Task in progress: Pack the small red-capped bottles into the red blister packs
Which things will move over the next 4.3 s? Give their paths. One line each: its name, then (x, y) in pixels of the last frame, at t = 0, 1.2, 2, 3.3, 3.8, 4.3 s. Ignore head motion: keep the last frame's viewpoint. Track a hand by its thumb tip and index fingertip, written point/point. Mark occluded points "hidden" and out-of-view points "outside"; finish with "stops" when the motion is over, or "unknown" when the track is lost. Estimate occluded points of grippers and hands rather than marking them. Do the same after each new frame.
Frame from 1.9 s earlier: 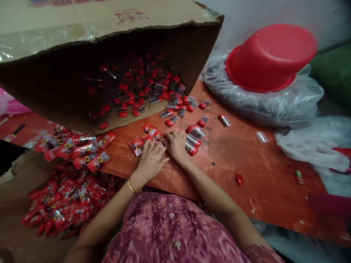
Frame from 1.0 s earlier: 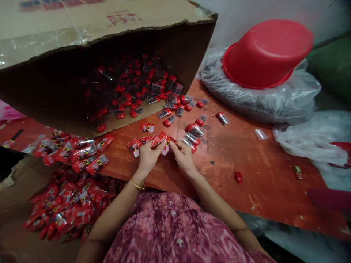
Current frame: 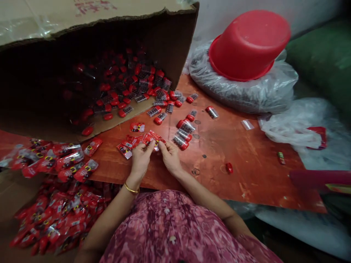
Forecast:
small red-capped clear bottle: (180, 142) (178, 154) (169, 156) (160, 149) hidden hidden
small red-capped clear bottle: (184, 134) (184, 134) (184, 134) (184, 134) (184, 134) (171, 146)
red printed plastic pack: (154, 141) (155, 147) (153, 145) (155, 143) (135, 145) hidden
left hand: (156, 141)/(152, 151) (155, 140)/(152, 147) (162, 148)/(161, 152) (158, 144)/(163, 152) (139, 143)/(141, 146) (124, 143)/(114, 135)
right hand: (160, 141)/(157, 151) (175, 159)/(175, 150) (166, 162)/(167, 153) (162, 147)/(165, 148) (156, 150)/(158, 148) (179, 151)/(169, 143)

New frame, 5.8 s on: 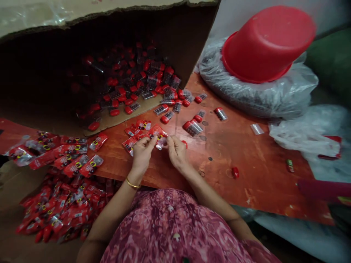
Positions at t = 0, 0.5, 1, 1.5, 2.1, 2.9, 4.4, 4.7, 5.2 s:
small red-capped clear bottle: (183, 145) (183, 150) (185, 154) (180, 160) (179, 161) (177, 155) hidden hidden hidden
small red-capped clear bottle: (190, 129) (190, 129) (190, 129) (190, 129) (190, 129) (190, 129) (184, 139) (181, 143) (182, 143)
red printed plastic pack: (159, 136) (158, 139) (162, 140) (161, 146) (162, 146) (163, 141) (105, 139) stops
left hand: (158, 136)/(154, 145) (157, 135)/(153, 143) (163, 138)/(159, 145) (164, 139)/(160, 147) (162, 139)/(161, 148) (172, 148)/(168, 146) (152, 144)/(149, 139) (159, 144)/(161, 141) (155, 141)/(150, 132)
right hand: (167, 138)/(164, 144) (180, 156)/(189, 147) (187, 156)/(186, 155) (182, 162)/(182, 161) (181, 162)/(181, 161) (178, 155)/(177, 155) (182, 143)/(185, 135) (180, 146)/(179, 140) (161, 136)/(163, 144)

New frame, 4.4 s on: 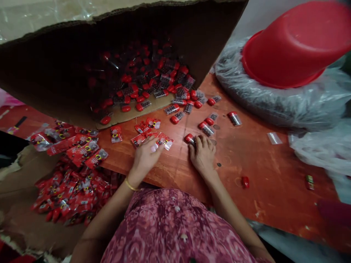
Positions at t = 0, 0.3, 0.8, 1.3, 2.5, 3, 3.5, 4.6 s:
small red-capped clear bottle: (193, 141) (190, 145) (192, 145) (192, 145) (190, 147) (183, 162) (178, 152) hidden
red printed plastic pack: (165, 141) (167, 141) (164, 135) (169, 132) (165, 141) (171, 147) (170, 142) (105, 133)
left hand: (160, 142)/(157, 138) (167, 144)/(169, 140) (163, 140)/(159, 130) (154, 134)/(147, 123) (165, 135)/(162, 140) (175, 142)/(170, 146) (180, 146)/(173, 145) (101, 133)/(112, 133)
right hand: (190, 145)/(194, 137) (188, 147)/(188, 142) (170, 136)/(171, 144) (175, 133)/(176, 143) (191, 150)/(188, 146) (187, 161)/(181, 165) (184, 150)/(178, 152) (198, 129)/(201, 125)

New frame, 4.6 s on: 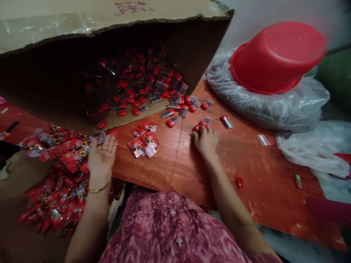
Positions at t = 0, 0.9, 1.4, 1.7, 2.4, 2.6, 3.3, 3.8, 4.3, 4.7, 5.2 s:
small red-capped clear bottle: (200, 129) (187, 147) (186, 144) (186, 144) (186, 144) (186, 144) (184, 145) (178, 157) (176, 156) (174, 150) (172, 147)
red printed plastic pack: (151, 144) (152, 145) (157, 136) (160, 135) (165, 139) (162, 142) (162, 138) (167, 143) (166, 142) (165, 140) (166, 138)
left hand: (97, 138)/(108, 137) (155, 141)/(154, 136) (157, 138)/(156, 129) (158, 139)/(155, 145) (166, 138)/(164, 148) (163, 139)/(159, 146) (162, 135)/(159, 142) (166, 140)/(164, 148) (172, 145)/(169, 146) (176, 145)/(174, 151) (177, 141)/(175, 149)
right hand: (192, 132)/(195, 129) (162, 146)/(162, 144) (161, 136)/(162, 141) (167, 134)/(165, 143) (169, 139)/(168, 148) (174, 143)/(171, 150) (186, 148)/(182, 147) (183, 153)/(180, 164) (182, 151)/(179, 163) (180, 147)/(175, 155) (179, 148)/(174, 147)

